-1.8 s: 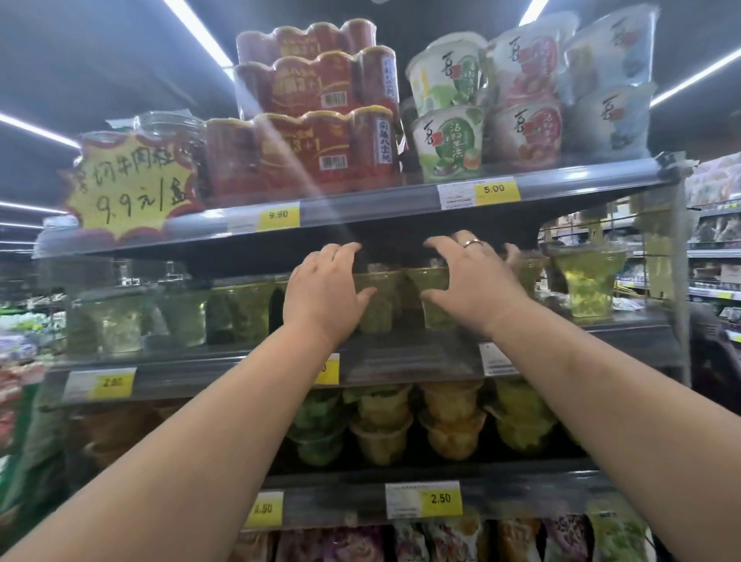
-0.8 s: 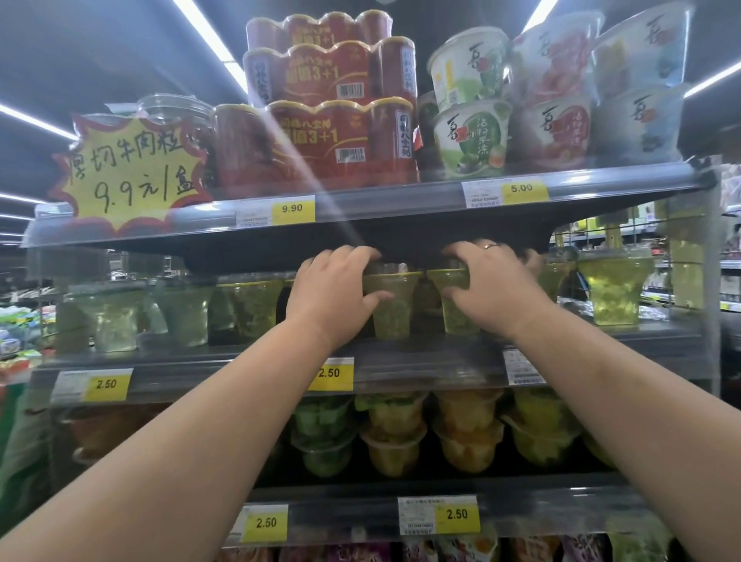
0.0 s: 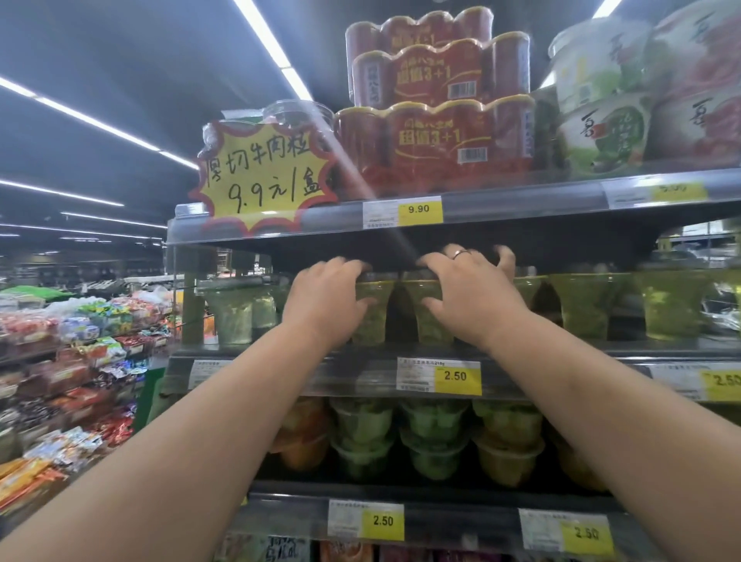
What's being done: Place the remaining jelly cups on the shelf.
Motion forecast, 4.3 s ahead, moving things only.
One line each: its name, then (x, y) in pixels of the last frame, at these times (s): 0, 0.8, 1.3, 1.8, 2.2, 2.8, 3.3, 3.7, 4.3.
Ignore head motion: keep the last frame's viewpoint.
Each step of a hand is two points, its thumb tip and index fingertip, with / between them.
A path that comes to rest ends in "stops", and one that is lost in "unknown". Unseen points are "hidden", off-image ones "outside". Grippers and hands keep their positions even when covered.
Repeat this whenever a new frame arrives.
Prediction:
stack of orange jelly cups: (301, 435) (301, 435) (301, 435) (301, 435) (301, 435) (301, 435) (299, 423) (304, 418) (295, 423)
left hand: (373, 290)/(365, 257) (342, 291)/(330, 259) (239, 297)/(230, 262) (219, 289)/(226, 273) (217, 305)/(207, 273) (221, 447)/(185, 416) (239, 446)/(210, 407) (248, 444)/(225, 406) (238, 454)/(224, 418)
right hand: (424, 288)/(419, 253) (395, 286)/(404, 246) (289, 296)/(292, 256) (299, 286)/(286, 265) (266, 299)/(270, 263) (244, 460)/(302, 413) (258, 447)/(305, 409) (264, 433)/(316, 401) (255, 436)/(309, 398)

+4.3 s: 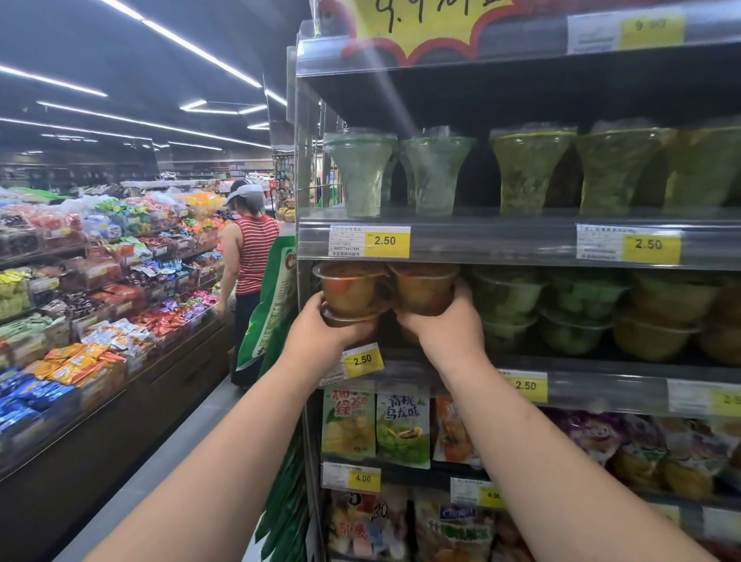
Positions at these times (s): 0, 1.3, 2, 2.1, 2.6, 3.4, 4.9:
left hand: (376, 326)/(348, 294) (526, 332)/(478, 292) (550, 307)/(482, 282) (550, 304)/(487, 282) (539, 312)/(480, 283) outside/(644, 291) outside
right hand: (396, 308)/(440, 276) (608, 327)/(632, 297) (563, 305)/(590, 291) (559, 302)/(589, 289) (579, 313)/(613, 291) outside outside

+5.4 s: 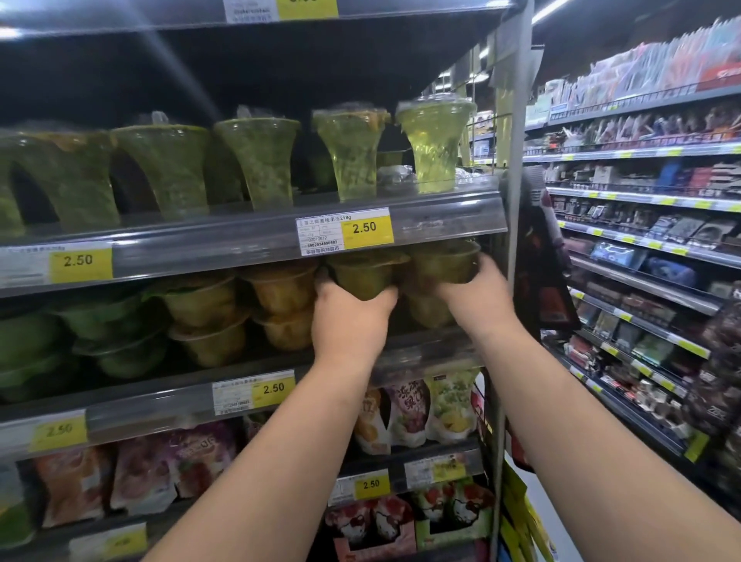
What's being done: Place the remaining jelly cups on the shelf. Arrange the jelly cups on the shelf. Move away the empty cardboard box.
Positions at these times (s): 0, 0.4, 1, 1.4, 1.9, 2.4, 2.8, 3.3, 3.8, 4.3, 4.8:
left hand: (397, 283)/(346, 281) (386, 280)/(352, 278) (387, 296)/(333, 276) (300, 337)/(284, 306) outside outside outside outside outside outside outside
right hand: (415, 279)/(447, 257) (411, 281)/(440, 256) (419, 293)/(468, 256) (369, 338)/(423, 299) (77, 503)/(179, 429) outside outside outside outside outside outside

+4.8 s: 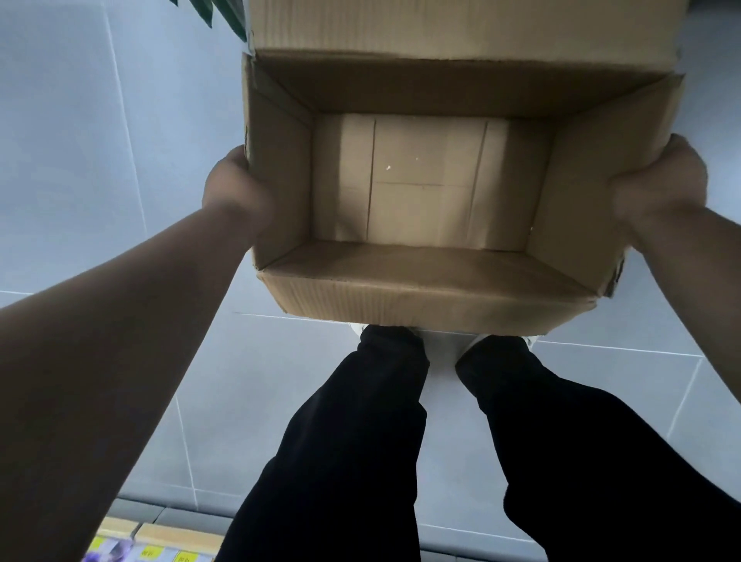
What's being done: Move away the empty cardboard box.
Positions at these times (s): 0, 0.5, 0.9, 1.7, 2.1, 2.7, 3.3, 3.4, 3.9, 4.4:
left hand: (254, 178)/(261, 160) outside unknown

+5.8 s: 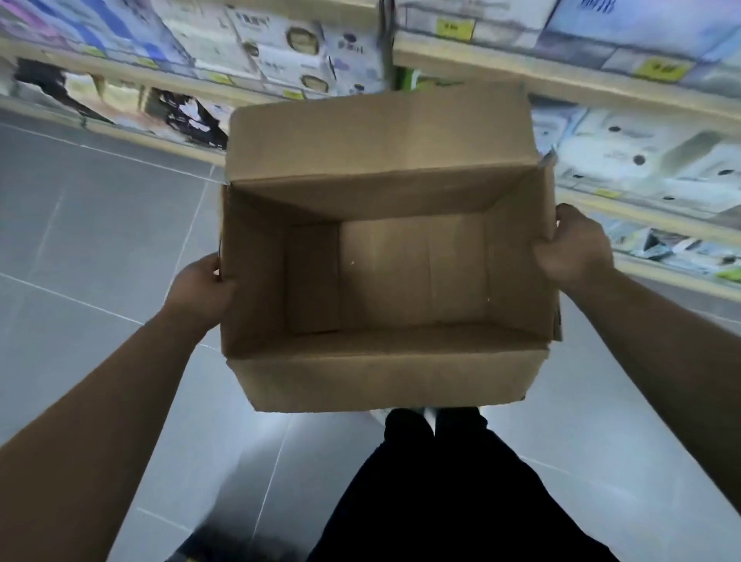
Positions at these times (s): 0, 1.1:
open brown cardboard box: (388, 257) (410, 292)
left hand: (239, 275)/(239, 268) (338, 295)/(337, 288)
right hand: (532, 237)/(543, 227) (482, 289)/(491, 283)

